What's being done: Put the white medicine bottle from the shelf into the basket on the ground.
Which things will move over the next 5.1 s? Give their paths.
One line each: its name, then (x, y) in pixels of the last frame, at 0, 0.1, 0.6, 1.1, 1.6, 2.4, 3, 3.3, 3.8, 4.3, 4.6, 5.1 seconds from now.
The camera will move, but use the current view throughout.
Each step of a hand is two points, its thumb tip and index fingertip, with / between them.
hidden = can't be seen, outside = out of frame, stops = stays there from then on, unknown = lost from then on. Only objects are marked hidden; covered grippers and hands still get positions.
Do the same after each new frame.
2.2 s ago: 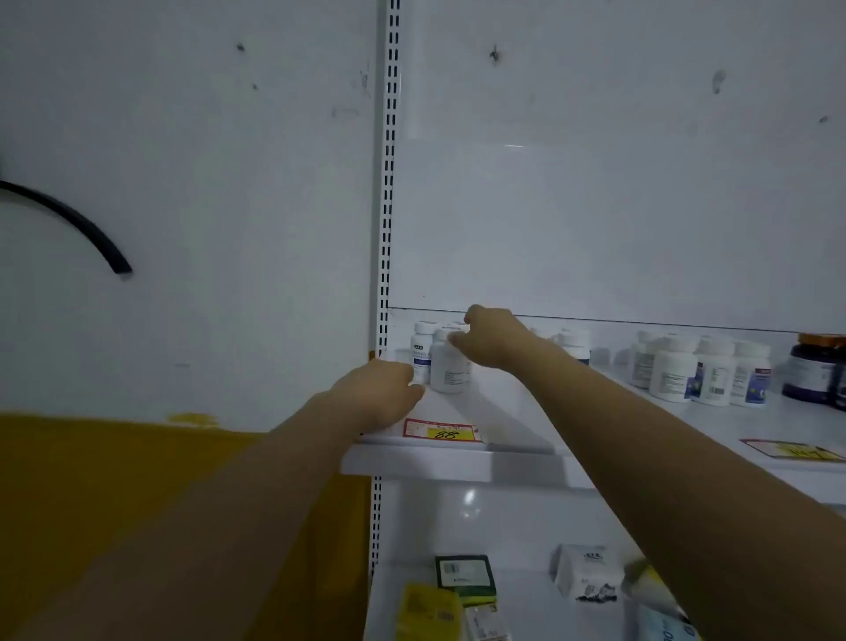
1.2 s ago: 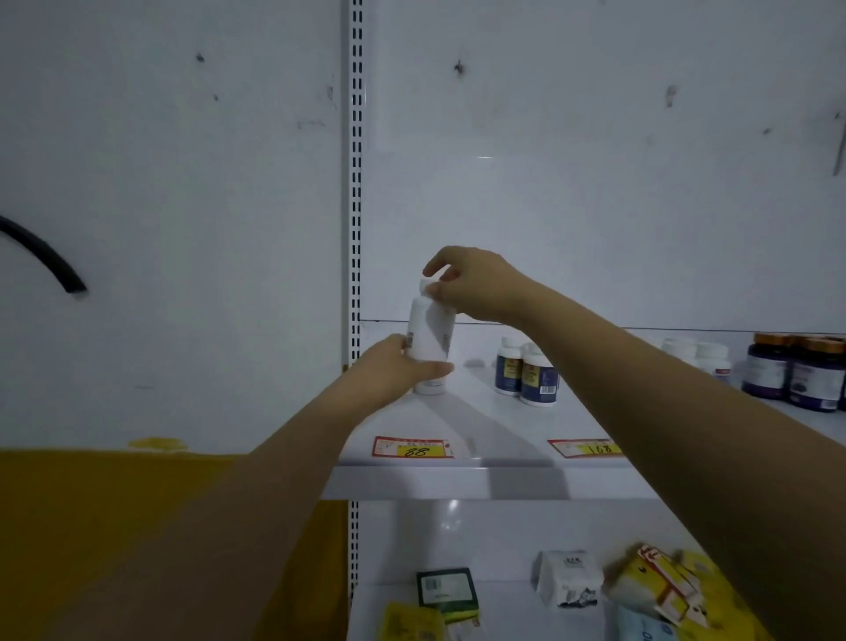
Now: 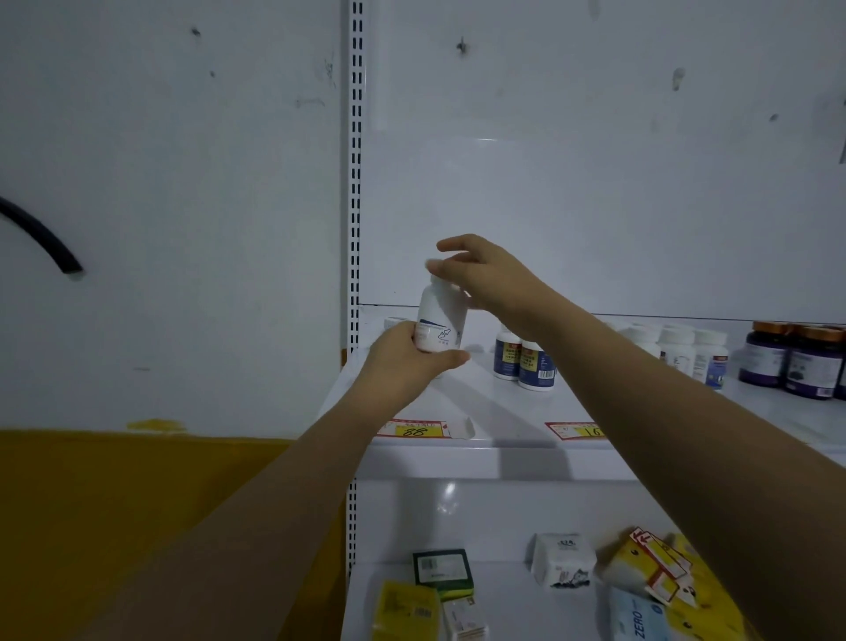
white medicine bottle: (442, 313) (440, 312) (455, 318) (467, 321) (456, 328) (435, 322) (176, 384) outside outside outside outside outside
left hand: (467, 345)/(443, 330) (466, 343)/(435, 324) (478, 349)/(447, 328) (478, 359)/(452, 336) (475, 365)/(447, 340) (457, 358)/(429, 344) (206, 438)/(154, 422) (22, 526)/outside outside outside outside outside
right hand: (427, 263)/(433, 251) (425, 265)/(442, 268) (437, 268)/(454, 265) (447, 274)/(454, 283) (444, 283)/(448, 290) (422, 294)/(430, 293) (161, 346)/(191, 310) outside/(22, 369) outside outside (2, 597)/(24, 567) outside

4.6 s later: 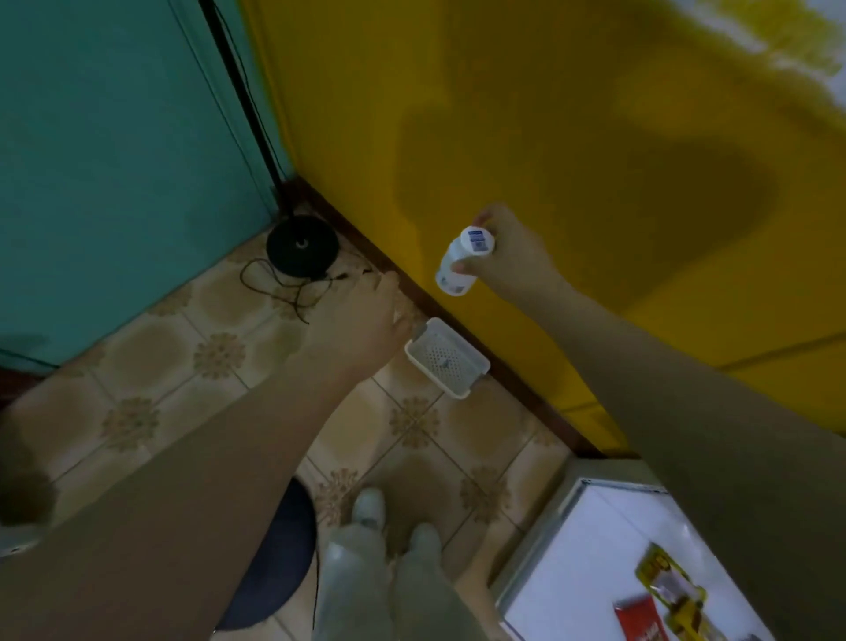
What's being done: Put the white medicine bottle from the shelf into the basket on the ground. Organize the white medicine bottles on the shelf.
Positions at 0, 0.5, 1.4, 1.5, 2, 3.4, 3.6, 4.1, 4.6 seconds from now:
white medicine bottle: (463, 262) (452, 337) (447, 380) (448, 377) (459, 346) hidden hidden hidden hidden
left hand: (408, 309)/(390, 280) (430, 355)/(426, 335) (423, 397)/(418, 382) (421, 392)/(414, 378) (442, 308)/(425, 296) unknown
right hand: (453, 257)/(472, 217) (453, 343)/(461, 327) (447, 379)/(453, 368) (445, 375)/(450, 363) (463, 267)/(472, 253) unknown

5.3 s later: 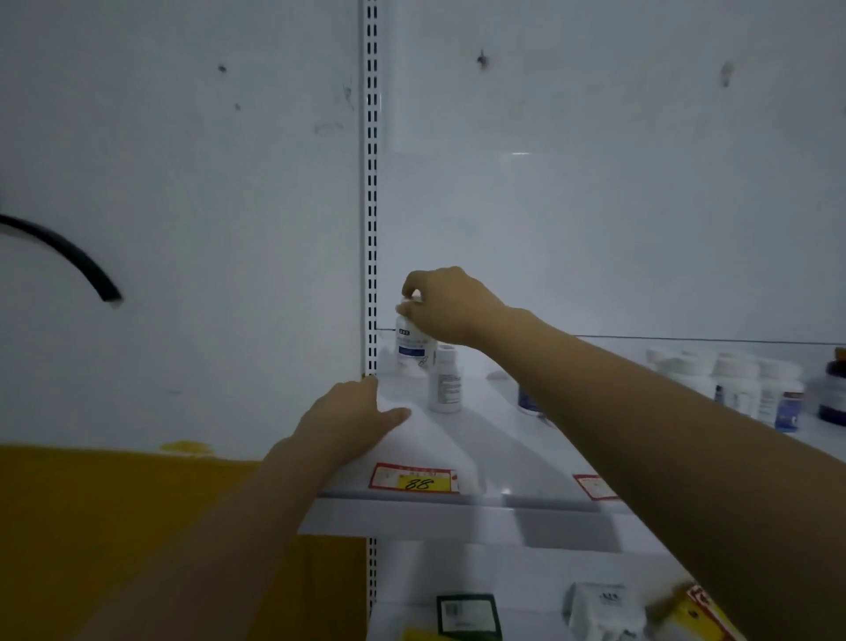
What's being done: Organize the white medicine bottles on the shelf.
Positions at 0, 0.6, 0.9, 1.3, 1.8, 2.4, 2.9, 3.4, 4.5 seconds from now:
white medicine bottle with blue stripe: (415, 340) (434, 339) (428, 340) (439, 341) (431, 346) (424, 342) (443, 349) (428, 349) (469, 334)
left hand: (409, 403)/(382, 381) (454, 357)/(423, 350) (455, 372)/(436, 356) (461, 369)/(431, 353) (455, 375)/(426, 355) (455, 375)/(441, 352) (467, 374)/(448, 356) (455, 377)/(441, 357) (487, 328)/(466, 344)
right hand: (401, 298)/(409, 295) (410, 278)/(444, 284) (414, 279)/(405, 280) (418, 276)/(433, 270) (413, 285)/(436, 292) (419, 288)/(410, 293) (430, 288)/(429, 278) (420, 294)/(421, 282) (443, 275)/(464, 290)

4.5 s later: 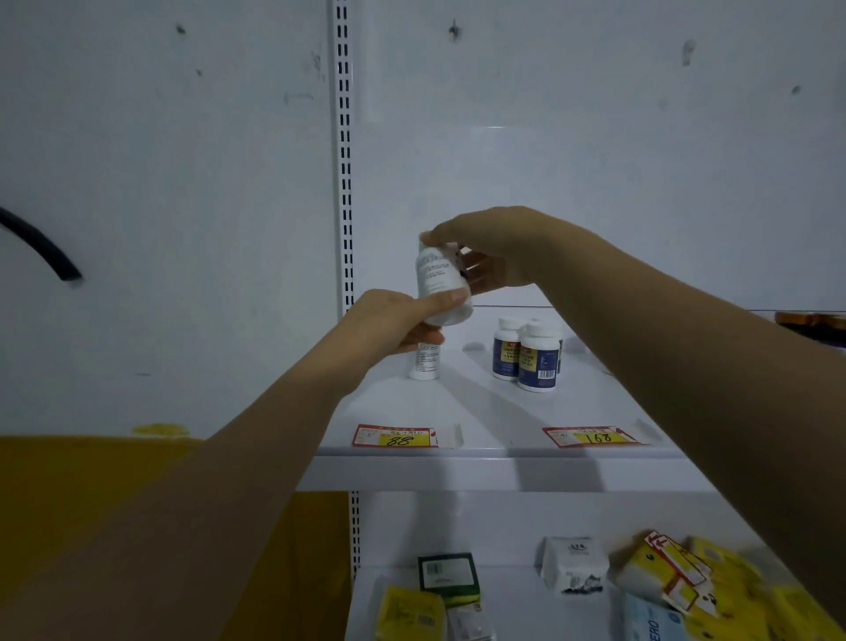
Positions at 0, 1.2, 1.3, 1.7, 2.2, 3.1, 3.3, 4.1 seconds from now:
white medicine bottle with blue stripe: (443, 282) (380, 350) (380, 350) (388, 349) stops
white medicine bottle with blue stripe: (424, 359) (424, 359) (424, 359) (423, 352) (411, 290) (434, 305) (434, 304) (437, 313)
left hand: (461, 291)/(441, 311) (380, 388)/(369, 393) (380, 388)/(369, 392) (380, 389)/(371, 385) (416, 342)/(396, 327) (458, 339)/(429, 317) (456, 341)/(436, 316) (452, 349)/(434, 326)
right hand: (418, 242)/(438, 257) (382, 320)/(375, 314) (381, 320)/(376, 312) (420, 316)/(413, 318) (412, 252)/(396, 238) (411, 257)/(427, 263) (423, 259)/(420, 249) (421, 271)/(434, 254)

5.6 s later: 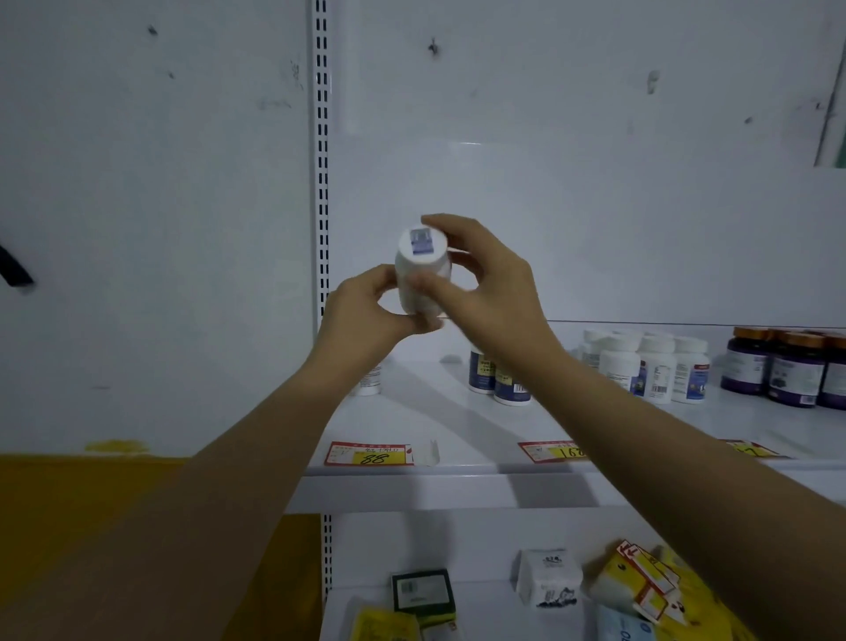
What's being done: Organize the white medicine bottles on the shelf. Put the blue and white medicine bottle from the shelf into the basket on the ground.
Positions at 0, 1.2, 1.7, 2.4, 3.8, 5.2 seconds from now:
white medicine bottle with blue stripe: (423, 271) (411, 340) (402, 367) (400, 363) (400, 363) hidden
blue and white medicine bottle: (512, 387) (512, 387) (512, 387) (512, 387) (583, 322) (343, 373)
left hand: (443, 315)/(426, 269) (349, 378)/(338, 363) (335, 426)/(347, 399) (393, 362)/(395, 370) (569, 343)/(527, 318) (325, 406)/(241, 391)
right hand: (410, 273)/(419, 222) (407, 314)/(406, 302) (412, 338)/(394, 325) (508, 299)/(490, 291) (548, 281)/(542, 271) (272, 354)/(273, 298)

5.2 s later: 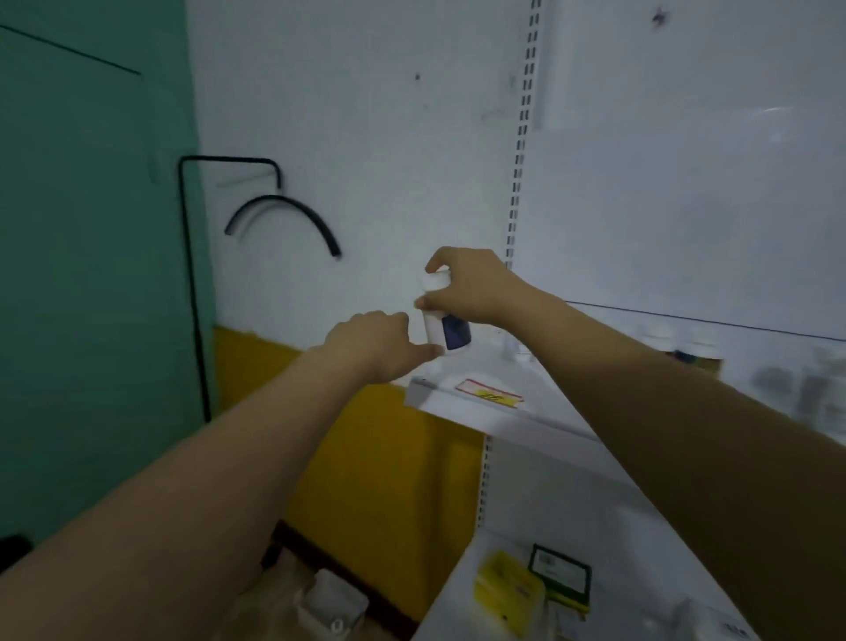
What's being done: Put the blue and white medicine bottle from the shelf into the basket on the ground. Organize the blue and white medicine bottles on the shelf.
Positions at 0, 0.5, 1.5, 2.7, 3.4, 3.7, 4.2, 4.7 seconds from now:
blue and white medicine bottle: (447, 315) (201, 358) (258, 365) (315, 597) (311, 608) (307, 595) (307, 595) hidden
left hand: (442, 341)/(401, 324) (191, 404)/(155, 393) (260, 397)/(245, 395) (291, 614)/(291, 599) (290, 621)/(288, 606) (283, 549)/(280, 538) (274, 388)/(271, 382) (323, 312)/(320, 302)
right hand: (413, 298)/(426, 265) (166, 347)/(194, 319) (253, 364)/(265, 352) (311, 598)/(320, 589) (307, 605)/(317, 593) (296, 536)/(305, 531) (289, 380)/(300, 376) (332, 295)/(341, 293)

